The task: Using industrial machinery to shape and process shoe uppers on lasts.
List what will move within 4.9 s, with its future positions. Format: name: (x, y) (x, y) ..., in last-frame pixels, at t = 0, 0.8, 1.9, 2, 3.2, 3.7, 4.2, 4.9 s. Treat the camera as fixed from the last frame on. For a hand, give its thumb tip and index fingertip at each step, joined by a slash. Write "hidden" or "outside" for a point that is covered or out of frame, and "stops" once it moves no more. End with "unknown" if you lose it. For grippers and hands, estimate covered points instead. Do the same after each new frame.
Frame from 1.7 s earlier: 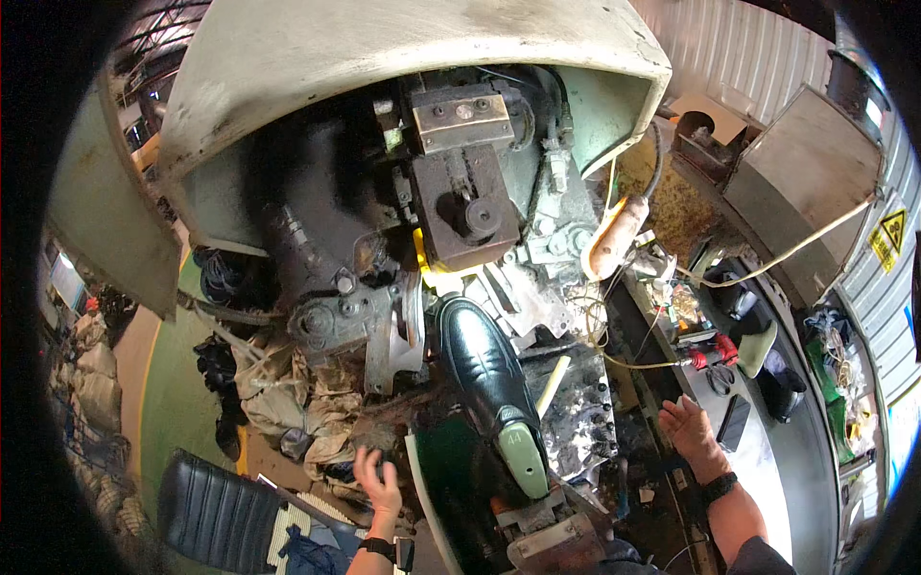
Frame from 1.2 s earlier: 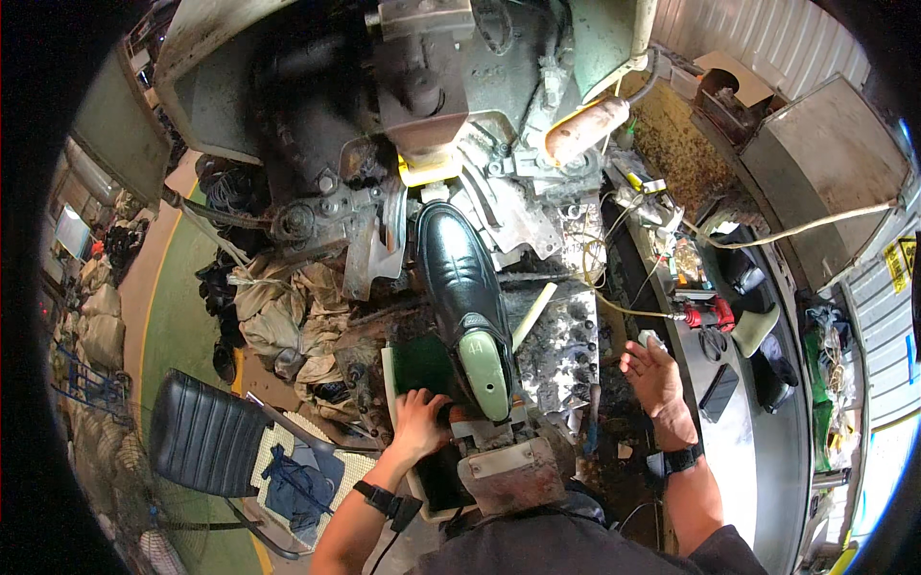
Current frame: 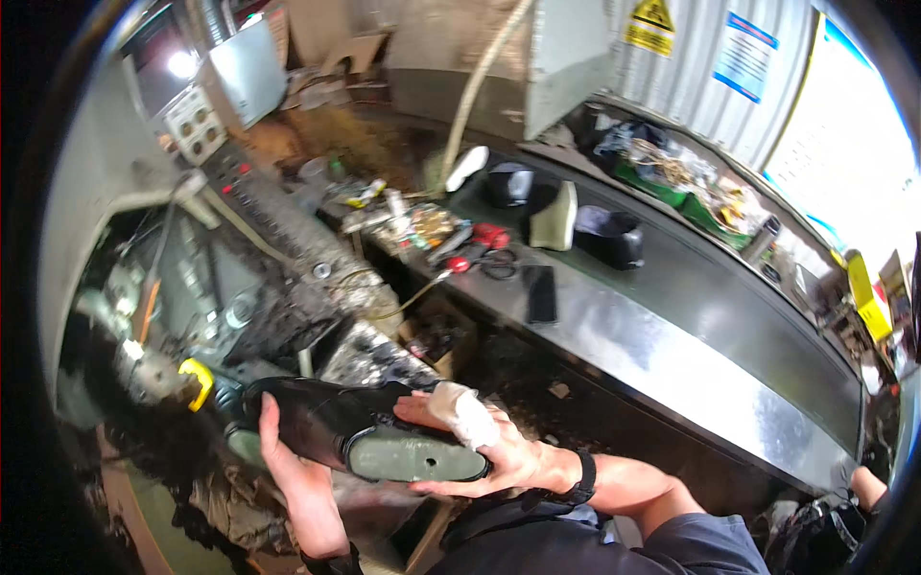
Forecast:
black leather shoe on green last: (367, 428) (799, 255) (799, 255) (799, 255) (799, 255) hidden hidden hidden
black leather shoe on green last: (237, 421) (237, 421) (237, 421) (237, 421) (237, 421) (237, 421) (237, 421) (223, 395)
black leather shoe upper: (610, 237) (610, 237) (678, 361) (679, 361) (629, 346) (623, 347) (578, 358) (268, 447)
pale green shoe last: (554, 218) (554, 218) (624, 247) (630, 254) (655, 383) (646, 383) (608, 430) (329, 528)
left hand: (267, 397)/(290, 379) (488, 408)/(478, 396) (589, 284)/(611, 260) (594, 295)/(619, 273) (602, 306)/(595, 316) (612, 318)/(593, 316) (558, 296)/(542, 304) (273, 433)/(237, 427)
right hand: (432, 484)/(418, 407) (674, 300)/(684, 307) (699, 420)/(684, 411) (700, 421)/(684, 411) (624, 413)/(659, 386) (612, 423)/(642, 392) (603, 373)/(600, 370) (331, 416)/(337, 406)

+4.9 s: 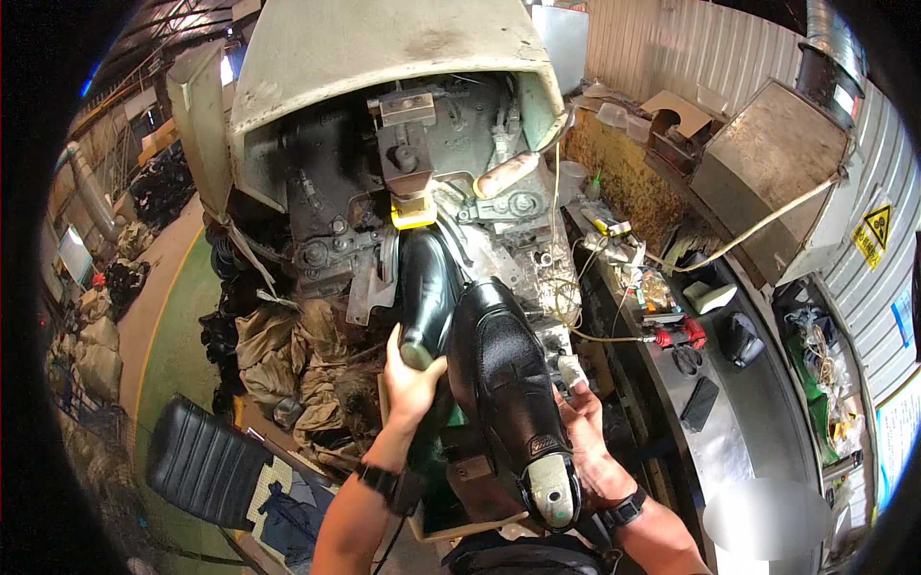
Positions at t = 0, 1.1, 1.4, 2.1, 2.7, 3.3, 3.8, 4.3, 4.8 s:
black leather shoe on green last: (426, 295) hidden hidden hidden hidden (419, 465) (525, 429) (751, 480) (827, 537)
black leather shoe upper: (504, 381) (427, 304) (428, 304) (440, 318) (440, 318) (440, 318) (440, 318) (440, 318) hidden
pale green shoe last: (550, 487) (453, 369) (455, 366) (459, 366) (459, 366) (459, 366) (459, 366) (459, 366) hidden
left hand: (447, 360)/(406, 328) (409, 346)/(422, 343) (406, 345)/(418, 343) (321, 442)/(320, 439) (364, 438)/(348, 430) (434, 483)/(422, 457) (463, 421)/(471, 355) (716, 470)/(727, 435) (629, 457)/(625, 439)
right hand: (554, 390)/(555, 385) (472, 327)/(481, 319) (471, 322)/(477, 317) (635, 387)/(630, 391) (642, 389)/(637, 390) (612, 363)/(607, 363) (585, 409)/(578, 349) (776, 479)/(784, 472) (771, 511)/(776, 516)

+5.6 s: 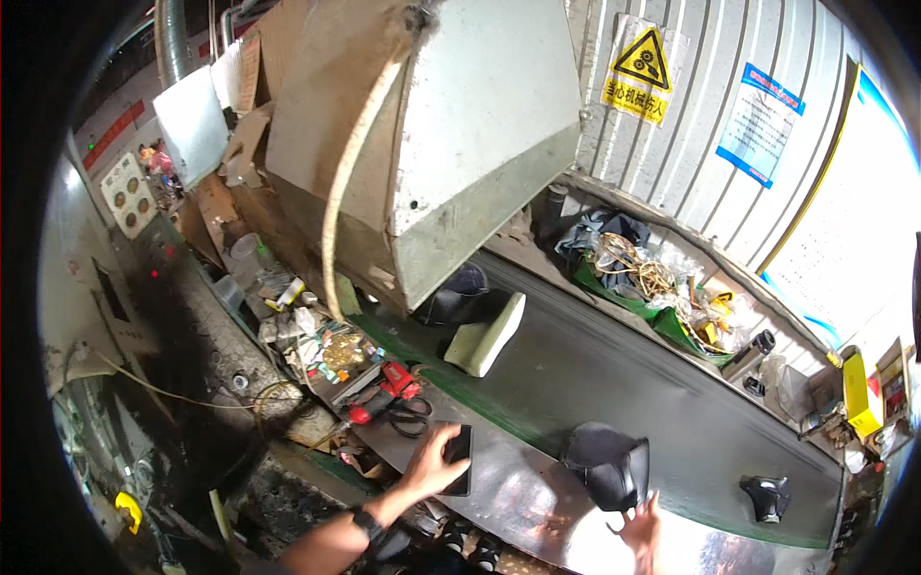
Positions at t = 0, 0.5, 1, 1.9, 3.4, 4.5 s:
black leather shoe upper: (606, 464) (622, 541) (633, 532) (549, 527) (627, 551) (546, 531)
pale green shoe last: (486, 336) (490, 335) (553, 477) (546, 455) (563, 524) hidden
left hand: (462, 455)/(459, 430) (482, 381)/(467, 334) (534, 543)/(552, 543) (551, 463)/(551, 467) (563, 457)/(570, 471) (562, 493)/(533, 464)
right hand: (649, 499)/(642, 491) outside (637, 574)/(636, 560) outside outside outside/(574, 554)

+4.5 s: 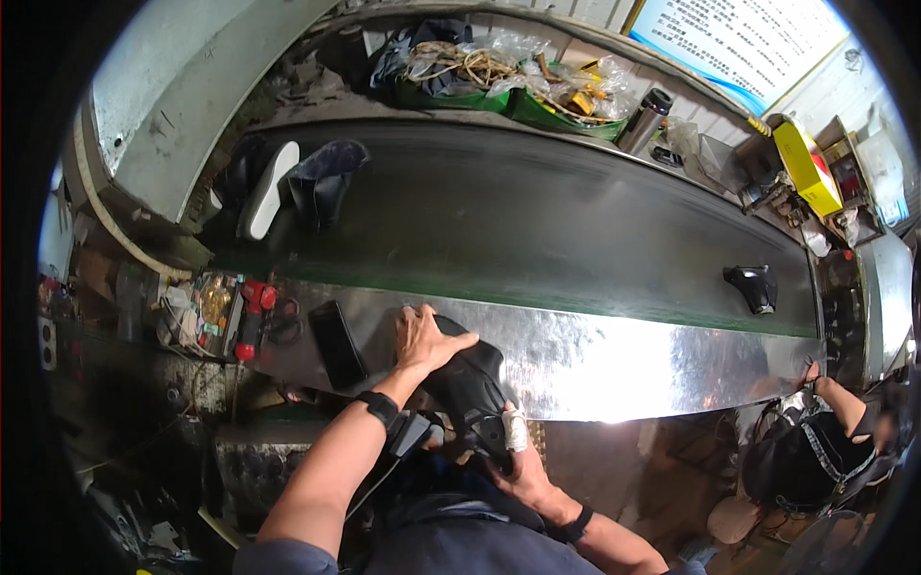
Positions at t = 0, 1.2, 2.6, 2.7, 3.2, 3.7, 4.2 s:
black leather shoe upper: (469, 388) outside outside stops
left hand: (472, 336)/(430, 314) (186, 541)/(181, 543) outside outside outside outside/(228, 573) outside/(220, 571)
right hand: (489, 459)/(509, 408) (266, 524)/(263, 515) (219, 558)/(215, 554) (214, 555)/(213, 551) (210, 552)/(212, 549) (212, 547)/(214, 544) (208, 554)/(211, 552)

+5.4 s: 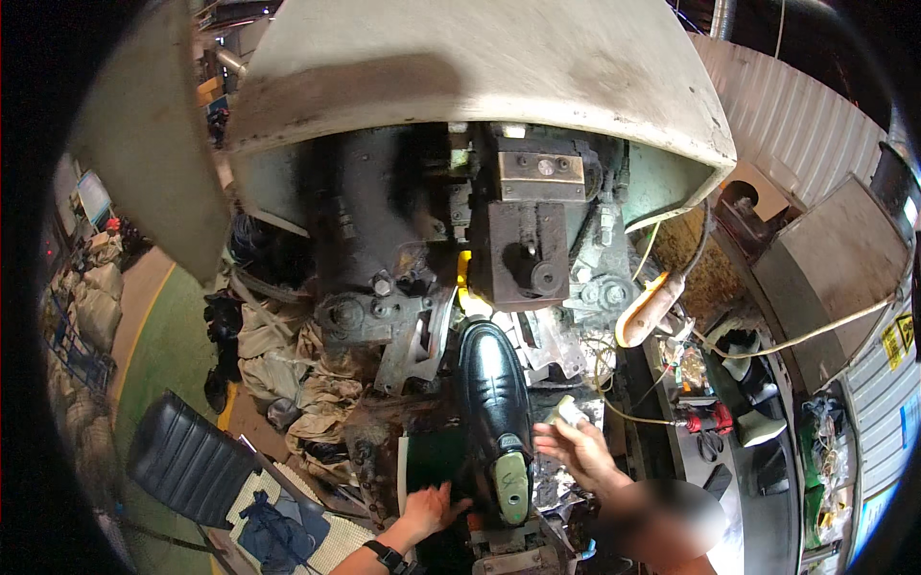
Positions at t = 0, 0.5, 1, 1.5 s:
black leather shoe upper: hidden (450, 532) (402, 561) (672, 537)
pale green shoe last: hidden hidden outside (682, 569)
left hand: (464, 505)/(443, 492) (467, 546)/(453, 514) (290, 495)/(316, 468) (648, 481)/(644, 472)
right hand: (560, 420)/(555, 421) (578, 434)/(576, 428) outside/(490, 572) outside/(731, 557)

